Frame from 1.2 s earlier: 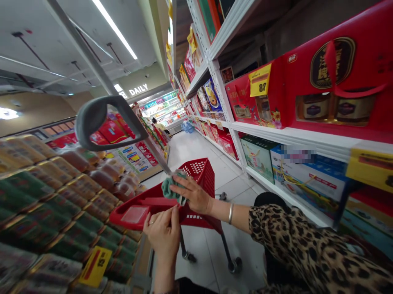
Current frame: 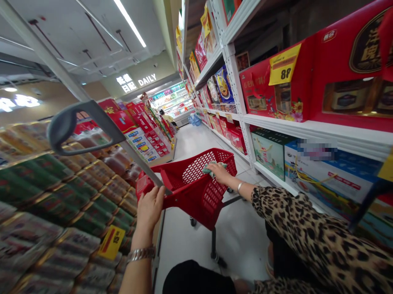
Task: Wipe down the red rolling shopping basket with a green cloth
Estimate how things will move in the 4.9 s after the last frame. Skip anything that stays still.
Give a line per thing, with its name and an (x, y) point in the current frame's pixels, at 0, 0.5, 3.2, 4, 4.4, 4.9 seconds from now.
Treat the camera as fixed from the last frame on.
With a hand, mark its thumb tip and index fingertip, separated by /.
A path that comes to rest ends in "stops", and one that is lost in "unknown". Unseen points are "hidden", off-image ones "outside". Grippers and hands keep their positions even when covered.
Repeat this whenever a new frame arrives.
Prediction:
red shopping cart: (193, 188) (195, 185) (192, 194) (193, 194) (193, 194) (187, 196)
green cloth: (212, 170) (178, 190) (225, 189) (220, 207) (218, 214) (228, 227)
left hand: (154, 192)/(155, 193) (153, 191)/(149, 197) (153, 195)/(150, 192) (152, 209)/(147, 207) (152, 212)/(147, 209) (172, 216)/(153, 211)
right hand: (194, 179)/(193, 171) (173, 200)/(158, 194) (226, 201)/(209, 194) (224, 219)/(206, 214) (221, 231)/(201, 226) (231, 239)/(214, 243)

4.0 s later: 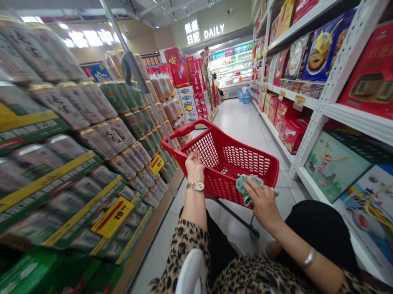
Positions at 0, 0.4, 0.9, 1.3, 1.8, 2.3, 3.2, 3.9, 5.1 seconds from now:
red shopping cart: (224, 165) (225, 165) (217, 165) (220, 163) (224, 163) (238, 160) (247, 160) (243, 162) (234, 160)
green cloth: (249, 188) (244, 192) (249, 207) (267, 179) (264, 178) (266, 175) (256, 158) (233, 162) (239, 158)
left hand: (186, 159)/(183, 156) (186, 161)/(183, 157) (200, 173)/(186, 162) (198, 169)/(184, 160) (206, 169)/(191, 163) (207, 162)/(196, 154) (209, 149)/(202, 155) (201, 152)/(195, 156) (192, 147)/(187, 152)
right hand: (247, 199)/(231, 186) (239, 206)/(224, 192) (247, 216)/(231, 210) (271, 188)/(251, 181) (265, 191)/(249, 178) (262, 185)/(243, 173) (242, 165)/(233, 156) (228, 166)/(221, 157) (229, 160)/(224, 153)

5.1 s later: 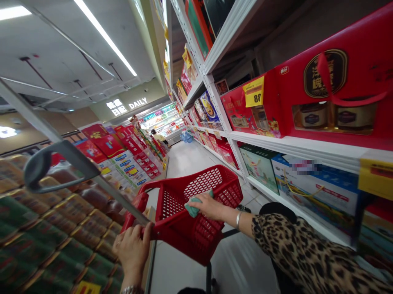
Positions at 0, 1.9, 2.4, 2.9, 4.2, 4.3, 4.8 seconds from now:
red shopping cart: (193, 208) hidden hidden (135, 276) outside outside (149, 285)
green cloth: (196, 204) (168, 230) (173, 234) (164, 243) (197, 216) (192, 226) (172, 273)
right hand: (189, 213)/(180, 208) (166, 242)/(154, 239) (168, 253)/(156, 241) (148, 274)/(135, 269) (193, 228)/(182, 230) (190, 240)/(176, 243) (173, 291)/outside

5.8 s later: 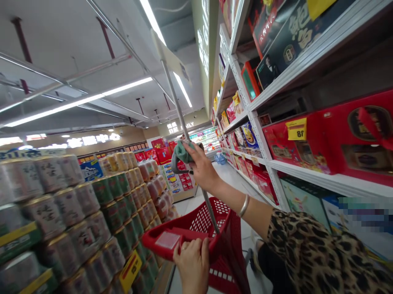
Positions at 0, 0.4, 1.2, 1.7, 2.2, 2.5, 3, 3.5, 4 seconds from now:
red shopping cart: (203, 237) (207, 237) (208, 223) (217, 226) (213, 236) (209, 241) (208, 242) (212, 241) (213, 237)
green cloth: (183, 153) (203, 188) (212, 222) (234, 205) (207, 235) (221, 230) (226, 215) (226, 215) (230, 206)
left hand: (195, 241)/(197, 252) (199, 233)/(203, 242) (170, 219)/(173, 223) (176, 223)/(179, 230) (185, 237)/(188, 251) (187, 248)/(188, 267) (200, 250)/(202, 266) (203, 255)/(203, 269) (214, 249)/(210, 242)
right hand: (186, 166)/(172, 146) (204, 200)/(192, 186) (207, 232)/(194, 227) (234, 211)/(220, 205) (200, 245)/(185, 243) (214, 260)/(202, 239) (212, 229)/(205, 222) (222, 224)/(213, 212) (224, 214)/(220, 204)

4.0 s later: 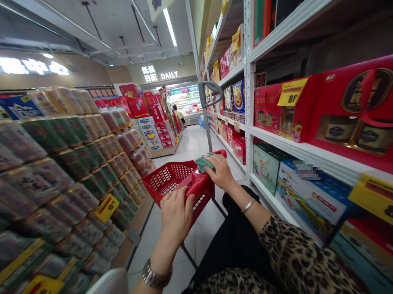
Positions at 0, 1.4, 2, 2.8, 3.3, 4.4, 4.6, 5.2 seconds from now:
red shopping cart: (183, 188) (158, 210) (158, 202) (148, 210) (155, 213) (160, 210) (164, 209) (172, 203)
green cloth: (204, 164) (183, 192) (183, 191) (163, 221) (153, 219) (171, 207) (191, 194) (172, 205)
left hand: (183, 197)/(180, 192) (90, 224)/(105, 228) (154, 197)/(158, 186) (101, 229)/(120, 227) (71, 251)/(91, 235) (97, 218)/(88, 230) (101, 213)/(93, 223) (122, 206)/(114, 218)
right hand: (197, 170)/(195, 162) (175, 200)/(166, 196) (176, 198)/(167, 195) (163, 224)/(150, 225) (147, 227)/(139, 212) (167, 213)/(158, 206) (187, 198)/(179, 191) (163, 216)/(157, 201)

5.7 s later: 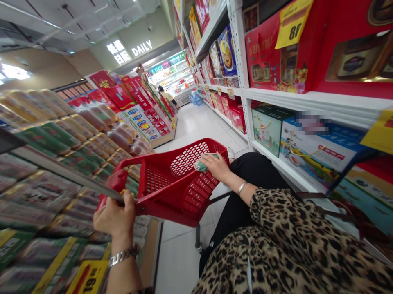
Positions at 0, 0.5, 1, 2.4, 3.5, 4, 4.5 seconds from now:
red shopping cart: (178, 184) (177, 183) (181, 179) (174, 176) (179, 168) (176, 169) (176, 177)
green cloth: (204, 163) (205, 162) (159, 191) (200, 172) (196, 187) (198, 189) (200, 187)
left hand: (120, 194)/(116, 204) (118, 193)/(115, 202) (125, 193)/(123, 202) (121, 180)/(102, 185) (167, 179)/(150, 179) (168, 186)/(157, 179) (149, 198)/(149, 187)
right hand: (200, 170)/(190, 165) (198, 169)/(191, 163) (156, 197)/(145, 190) (196, 179)/(188, 174) (195, 193)/(183, 187) (196, 193)/(184, 190) (199, 190)/(186, 188)

